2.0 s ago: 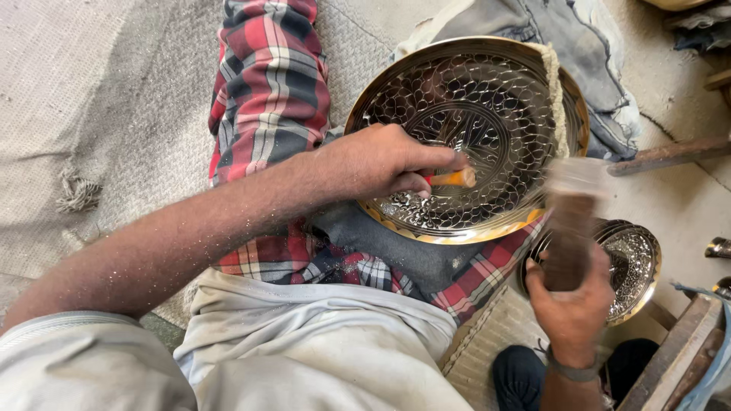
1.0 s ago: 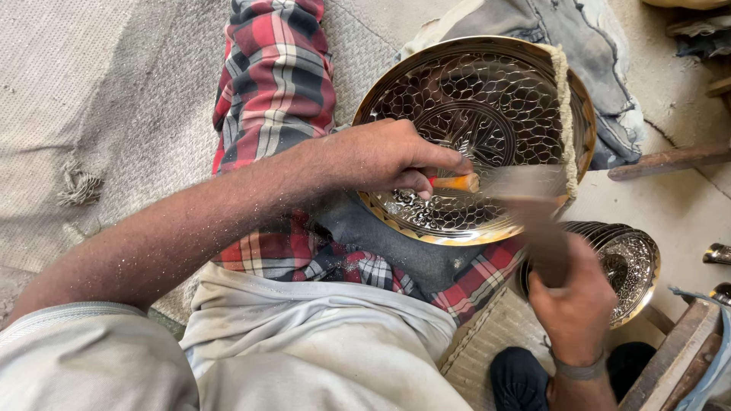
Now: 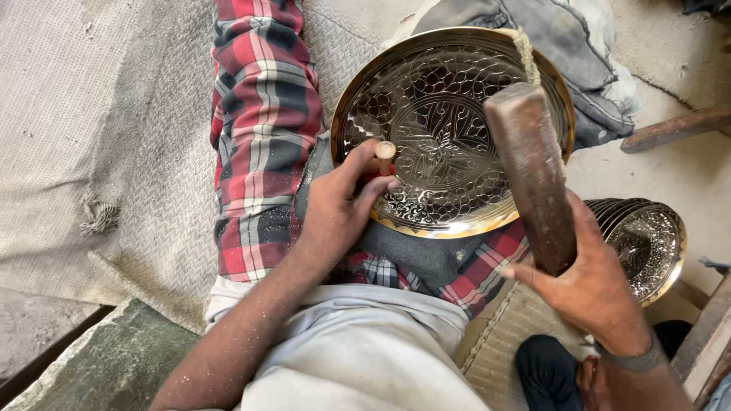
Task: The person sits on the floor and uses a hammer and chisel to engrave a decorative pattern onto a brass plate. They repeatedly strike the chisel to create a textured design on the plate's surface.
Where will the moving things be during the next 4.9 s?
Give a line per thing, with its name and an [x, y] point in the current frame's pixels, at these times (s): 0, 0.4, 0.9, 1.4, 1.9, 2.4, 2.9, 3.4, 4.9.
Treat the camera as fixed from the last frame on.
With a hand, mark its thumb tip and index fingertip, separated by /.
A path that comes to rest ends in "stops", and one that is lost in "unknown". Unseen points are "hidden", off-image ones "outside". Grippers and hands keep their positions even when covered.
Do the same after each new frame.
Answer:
orange-handled chisel: [385, 164] [385, 161] [385, 157] [385, 159] [382, 159] [375, 165] [377, 167] [379, 164] [418, 167]
long wooden mallet bar: [535, 183] [509, 158] [526, 128] [501, 158] [628, 117] [501, 159] [496, 154] [500, 143] [509, 194]
left hand: [394, 180]/[381, 140] [386, 176]/[381, 138] [388, 175]/[381, 135] [389, 177]/[386, 137] [386, 176]/[381, 137] [385, 183]/[368, 148] [387, 185]/[374, 149] [390, 185]/[376, 149] [413, 189]/[423, 152]
right hand: [511, 266]/[557, 185] [554, 195]/[545, 131] [561, 216]/[549, 137] [548, 210]/[548, 130] [549, 193]/[594, 109] [546, 201]/[534, 130] [548, 201]/[522, 133] [571, 205]/[531, 140] [518, 246]/[561, 205]

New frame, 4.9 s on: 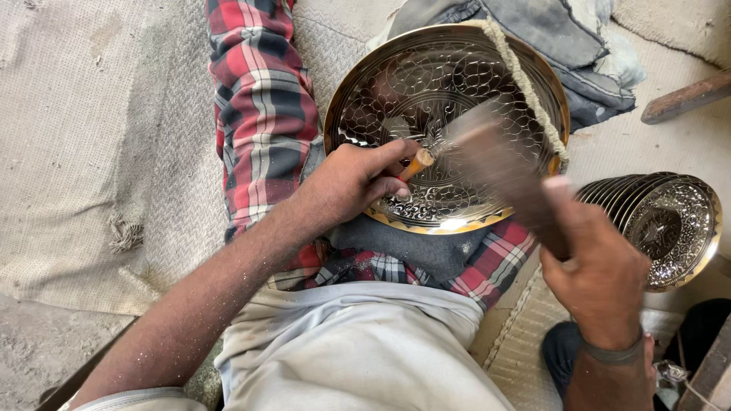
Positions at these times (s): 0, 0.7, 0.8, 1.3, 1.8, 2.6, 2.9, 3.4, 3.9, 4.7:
long wooden mallet bar: [516, 185] [563, 192] [511, 200] [505, 202] [499, 190] [502, 187] [527, 170] [516, 189] [539, 175] [541, 165]
right hand: [533, 239]/[571, 193] [534, 258]/[555, 193] [528, 253]/[558, 191] [534, 252]/[561, 197] [529, 248]/[559, 193] [527, 242]/[545, 175] [531, 241]/[557, 170] [532, 246]/[560, 178] [539, 242]/[560, 180] [547, 243]/[557, 173]

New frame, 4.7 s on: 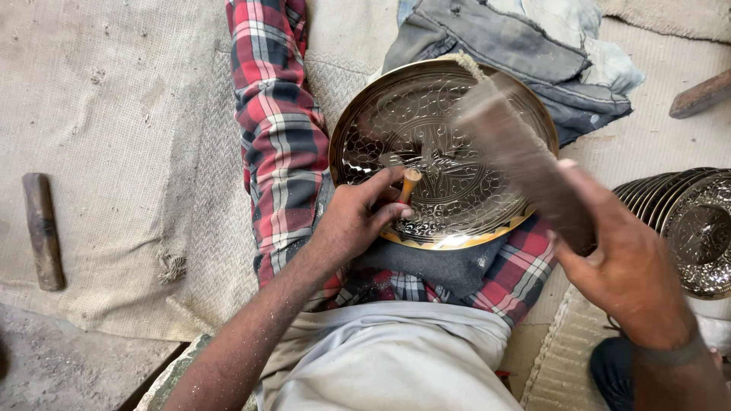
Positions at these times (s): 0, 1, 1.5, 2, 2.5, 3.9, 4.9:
orange-handled chisel: [407, 190] [405, 189] [389, 176] [450, 232] [451, 230] [450, 237] [445, 219]
long wooden mallet bar: [535, 171] [559, 182] [592, 153] [580, 273] [530, 261] [587, 277] [539, 243]
left hand: [407, 212]/[408, 174] [405, 210]/[406, 170] [401, 197]/[393, 160] [432, 243]/[465, 213] [432, 244]/[466, 218] [426, 238]/[464, 227] [432, 234]/[459, 204]
right hand: [554, 250]/[550, 178] [555, 247]/[556, 178] [525, 206]/[587, 171] [524, 306]/[561, 278] [538, 304]/[567, 274] [545, 298]/[571, 275] [557, 280]/[585, 245]

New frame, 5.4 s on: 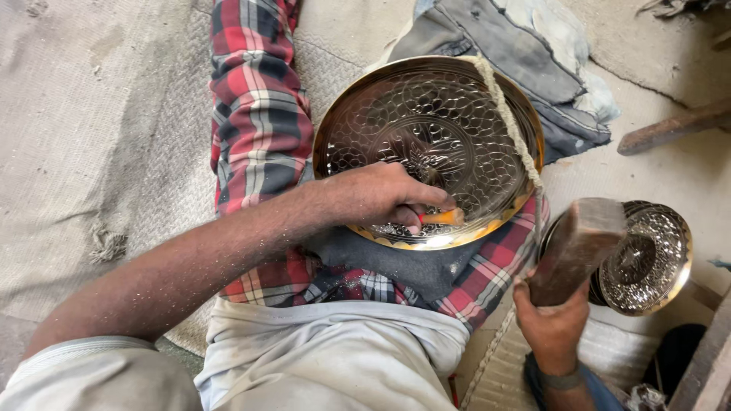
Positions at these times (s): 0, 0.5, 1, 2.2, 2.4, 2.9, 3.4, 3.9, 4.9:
long wooden mallet bar: [574, 253] [521, 250] [627, 251] [653, 258] [546, 234] [524, 243] [592, 253] [591, 257] [515, 251]
left hand: [422, 231]/[453, 208] [420, 229]/[455, 204] [422, 223]/[453, 195] [417, 225]/[448, 193] [415, 229]/[449, 198] [416, 231]/[456, 205] [416, 229]/[456, 207] [420, 231]/[462, 209] [416, 232]/[462, 216]
right hand: [520, 283]/[551, 255] [523, 285]/[551, 254] [535, 267]/[573, 243] [548, 269]/[597, 243] [532, 275]/[558, 242] [529, 275]/[559, 249] [528, 273]/[559, 251] [522, 275]/[564, 252] [521, 279]/[551, 261]

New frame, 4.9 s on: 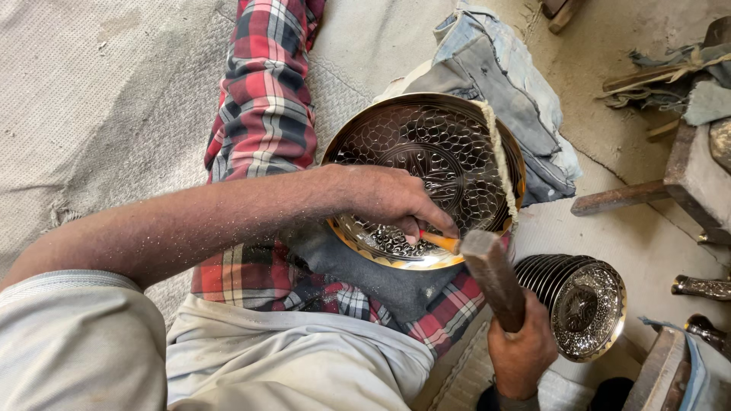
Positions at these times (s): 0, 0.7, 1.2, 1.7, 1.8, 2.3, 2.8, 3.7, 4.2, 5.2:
orange-handled chisel: [437, 240] [439, 223] [259, 119] [376, 305] [422, 326] [347, 193] [357, 202] [362, 205] [360, 204] [401, 191]
long wooden mallet bar: [495, 281] [493, 266] [498, 278] [498, 279] [498, 277] [539, 270] [489, 232] [502, 218] [515, 222] [553, 274]
left hand: [416, 245]/[459, 236] [426, 231]/[458, 210] [258, 147]/[245, 113] [365, 334]/[391, 297] [426, 353]/[426, 311] [359, 214]/[341, 183] [367, 220]/[355, 189] [371, 219]/[359, 191] [370, 218]/[359, 186] [399, 214]/[406, 172]
right hand: [498, 308]/[526, 293] [482, 309]/[504, 284] [465, 295]/[483, 270] [466, 296]/[485, 271] [464, 294]/[482, 271] [485, 304]/[527, 272] [501, 249]/[479, 196] [502, 224]/[477, 175] [508, 229]/[478, 172] [500, 297]/[529, 274]

